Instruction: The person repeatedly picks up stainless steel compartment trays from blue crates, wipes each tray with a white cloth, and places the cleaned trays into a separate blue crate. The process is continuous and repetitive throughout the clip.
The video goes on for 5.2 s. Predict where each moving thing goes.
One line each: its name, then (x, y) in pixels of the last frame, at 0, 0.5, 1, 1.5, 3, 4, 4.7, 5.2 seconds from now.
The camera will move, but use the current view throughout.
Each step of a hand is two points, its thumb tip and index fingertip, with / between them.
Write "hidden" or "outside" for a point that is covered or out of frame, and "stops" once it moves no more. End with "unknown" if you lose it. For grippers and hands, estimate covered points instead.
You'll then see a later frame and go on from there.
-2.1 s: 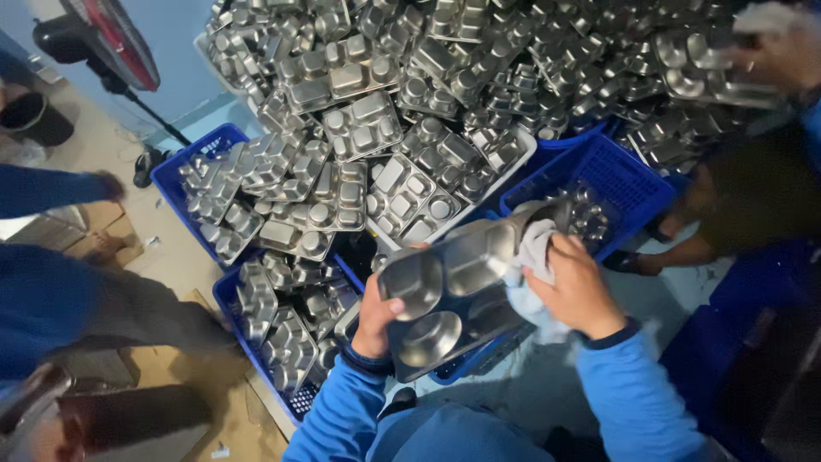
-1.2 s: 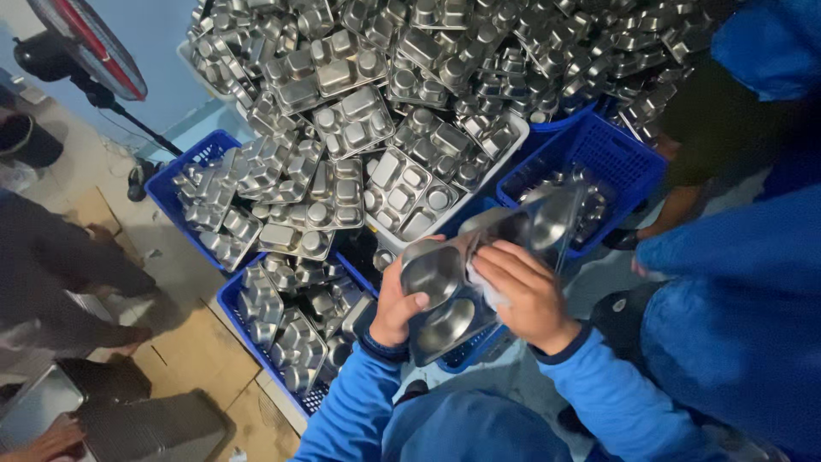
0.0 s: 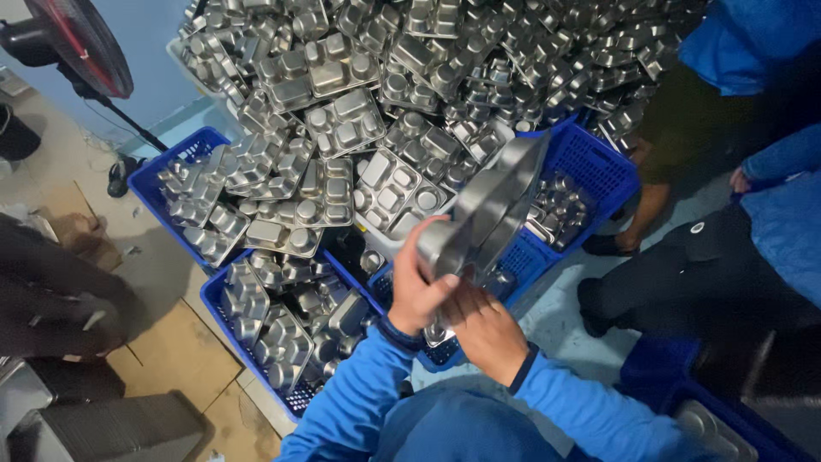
steel compartment tray: (481, 225) (483, 207) (542, 314) outside outside outside hidden hidden
white cloth: hidden (534, 298) (594, 436) outside (491, 322) (464, 197) (462, 204) (504, 175)
steel compartment tray: hidden hidden hidden (462, 243) (462, 243) (462, 243) (449, 168) (446, 195)
left hand: (453, 278)/(443, 216) (398, 255)/(419, 226) (473, 230)/(492, 240) outside (473, 315)/(481, 306) (439, 205)/(434, 205) (415, 185)/(423, 186) (413, 232)/(418, 234)
right hand: (451, 327)/(444, 292) (566, 297)/(561, 270) (584, 402)/(591, 383) outside (533, 315)/(532, 303) (463, 211)/(460, 202) (466, 205)/(463, 204) (505, 175)/(491, 178)

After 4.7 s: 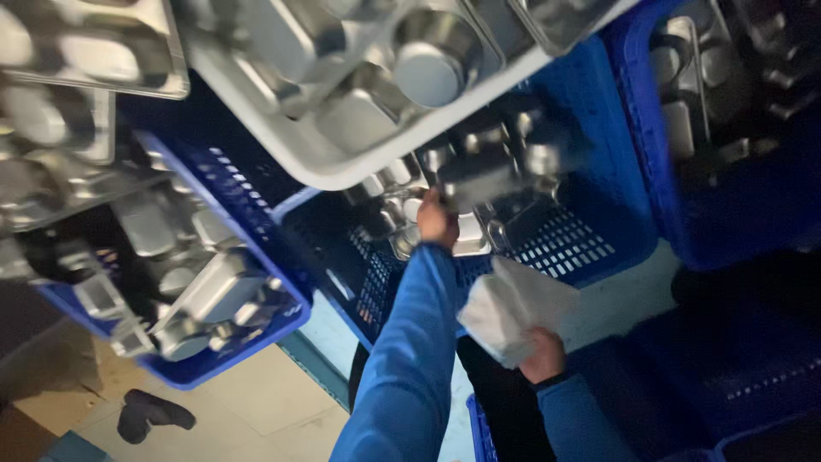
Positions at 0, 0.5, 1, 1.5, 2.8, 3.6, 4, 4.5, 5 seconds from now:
white cloth: (511, 308) (646, 398) outside outside hidden outside hidden hidden outside
steel compartment tray: (503, 160) (486, 355) outside outside hidden hidden hidden hidden outside
left hand: (430, 185)/(444, 186) (400, 409)/(412, 375) outside outside unknown
right hand: (519, 318)/(514, 308) (651, 418)/(605, 367) outside outside unknown

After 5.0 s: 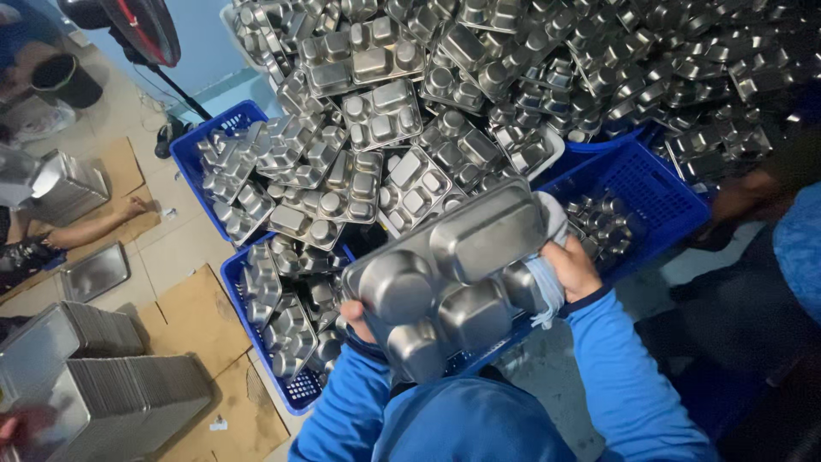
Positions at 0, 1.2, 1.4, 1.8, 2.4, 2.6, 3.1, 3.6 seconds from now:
white cloth: (548, 263) (550, 244) (550, 255) (534, 261) (479, 262) (498, 276) (540, 245) (529, 236)
steel compartment tray: (449, 276) (456, 285) (449, 271) (442, 292) (489, 280) (489, 272) (479, 294) (489, 277)
left hand: (353, 309)/(401, 252) (358, 307)/(395, 270) (356, 269)/(378, 265) (363, 288)/(371, 268) (440, 290)/(441, 252) (456, 305)/(455, 256) (409, 274)/(441, 257) (439, 276)/(443, 242)
right hand: (544, 235)/(534, 220) (566, 215)/(545, 203) (576, 218)/(539, 210) (544, 243)/(536, 235) (442, 355)/(448, 303) (461, 321)/(463, 314) (569, 269)/(561, 246) (501, 323)/(491, 252)

